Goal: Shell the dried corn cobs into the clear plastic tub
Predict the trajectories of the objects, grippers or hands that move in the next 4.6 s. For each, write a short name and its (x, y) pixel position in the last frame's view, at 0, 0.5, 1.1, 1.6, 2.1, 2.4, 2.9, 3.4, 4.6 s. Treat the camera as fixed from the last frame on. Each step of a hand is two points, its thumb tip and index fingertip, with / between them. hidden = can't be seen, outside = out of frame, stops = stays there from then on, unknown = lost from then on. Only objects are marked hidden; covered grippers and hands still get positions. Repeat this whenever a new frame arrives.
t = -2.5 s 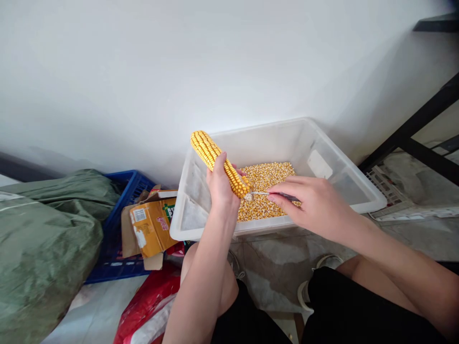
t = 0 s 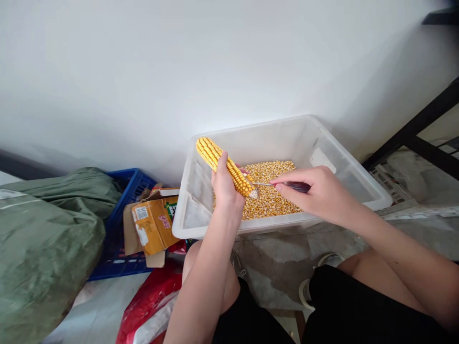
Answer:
yellow dried corn cob: (225, 167) (225, 166) (222, 167) (226, 168) (232, 169) (232, 168) (234, 167) (224, 168) (263, 168)
screwdriver with red and black handle: (284, 185) (286, 194) (273, 190) (280, 169) (260, 188) (288, 168) (291, 187) (274, 191) hidden
left hand: (226, 151)/(228, 161) (227, 151)/(228, 161) (224, 153)/(221, 162) (230, 153)/(227, 162) (237, 154)/(234, 163) (242, 155)/(239, 160) (247, 159)/(241, 162) (234, 158)/(229, 164) (268, 158)/(261, 158)
right hand: (281, 186)/(270, 186) (282, 194)/(277, 203) (270, 186)/(275, 199) (268, 178)/(268, 179) (262, 191)/(256, 189) (278, 169)/(277, 170) (285, 189)/(279, 195) (274, 193)/(271, 197) (269, 143)/(245, 162)

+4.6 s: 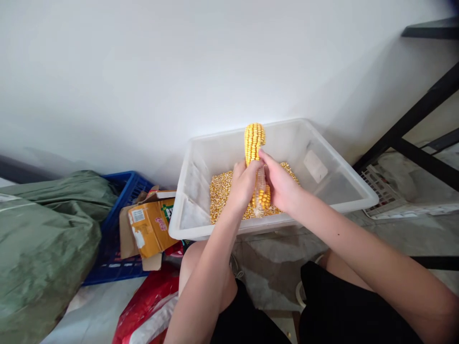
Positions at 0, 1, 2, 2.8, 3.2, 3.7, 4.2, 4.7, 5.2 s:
yellow dried corn cob: (257, 169) (283, 150) (282, 149) (283, 146) (284, 153) (285, 147) (285, 152) (282, 151) (281, 147)
left hand: (261, 160)/(254, 161) (269, 162)/(270, 176) (262, 187)/(268, 183) (277, 169)/(276, 161) (272, 165)/(275, 177) (283, 170)/(277, 169) (283, 168)/(276, 172) (263, 167)/(266, 166) (281, 167)/(273, 178)
right hand: (262, 146)/(240, 164) (268, 143)/(269, 150) (268, 148)/(275, 153) (271, 141)/(274, 151) (271, 146)/(272, 152) (270, 148)/(275, 150) (271, 148)/(277, 151) stops

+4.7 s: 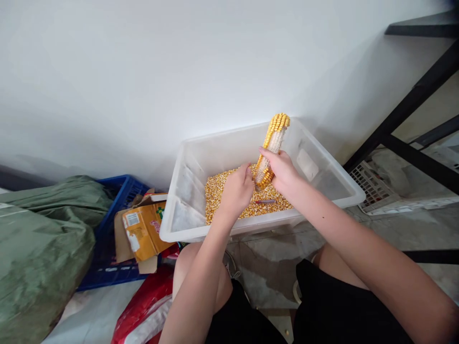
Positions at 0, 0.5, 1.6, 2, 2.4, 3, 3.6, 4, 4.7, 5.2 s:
left hand: (252, 168)/(256, 167) (267, 168)/(262, 179) (266, 172)/(262, 175) (263, 171)/(263, 174) (263, 168)/(260, 164) (257, 166)/(259, 177) (258, 166)/(261, 181) (261, 170)/(261, 181) (267, 171)/(260, 165) (264, 168)/(258, 162)

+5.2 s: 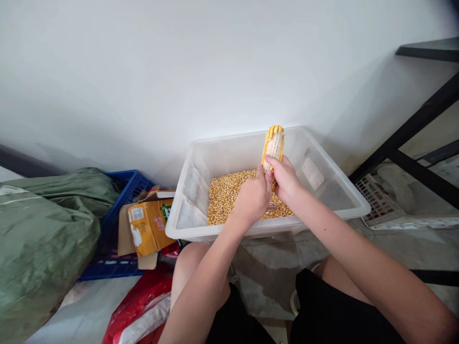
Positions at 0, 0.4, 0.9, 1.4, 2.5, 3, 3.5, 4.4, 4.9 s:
left hand: (272, 173)/(266, 166) (269, 170)/(270, 177) (274, 173)/(274, 176) (266, 173)/(268, 178) unknown

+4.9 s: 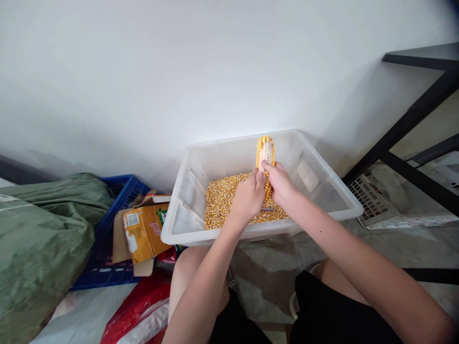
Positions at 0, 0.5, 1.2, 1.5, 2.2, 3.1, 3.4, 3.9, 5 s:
left hand: (264, 172)/(268, 177) (265, 178)/(268, 172) (259, 175)/(258, 170) (266, 171)/(266, 180) (264, 174)/(262, 180) (264, 173)/(260, 168) (265, 173)/(267, 166) (262, 171)/(268, 183) (251, 174)/(259, 177)

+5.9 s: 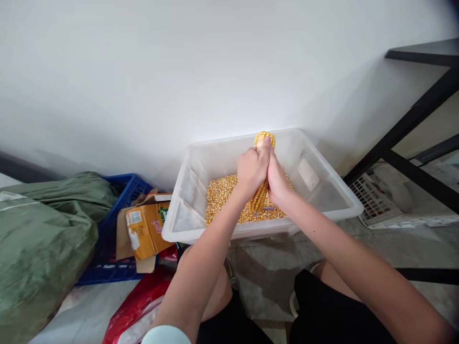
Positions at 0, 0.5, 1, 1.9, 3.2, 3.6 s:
yellow dried corn cob: (262, 170) (267, 171) (271, 162) (248, 149) (257, 173) (259, 173)
left hand: (272, 143)/(264, 162) (268, 141)/(267, 163) (267, 145)/(267, 159) (235, 135)/(221, 132) (270, 157)/(260, 165) (272, 159)/(261, 167)

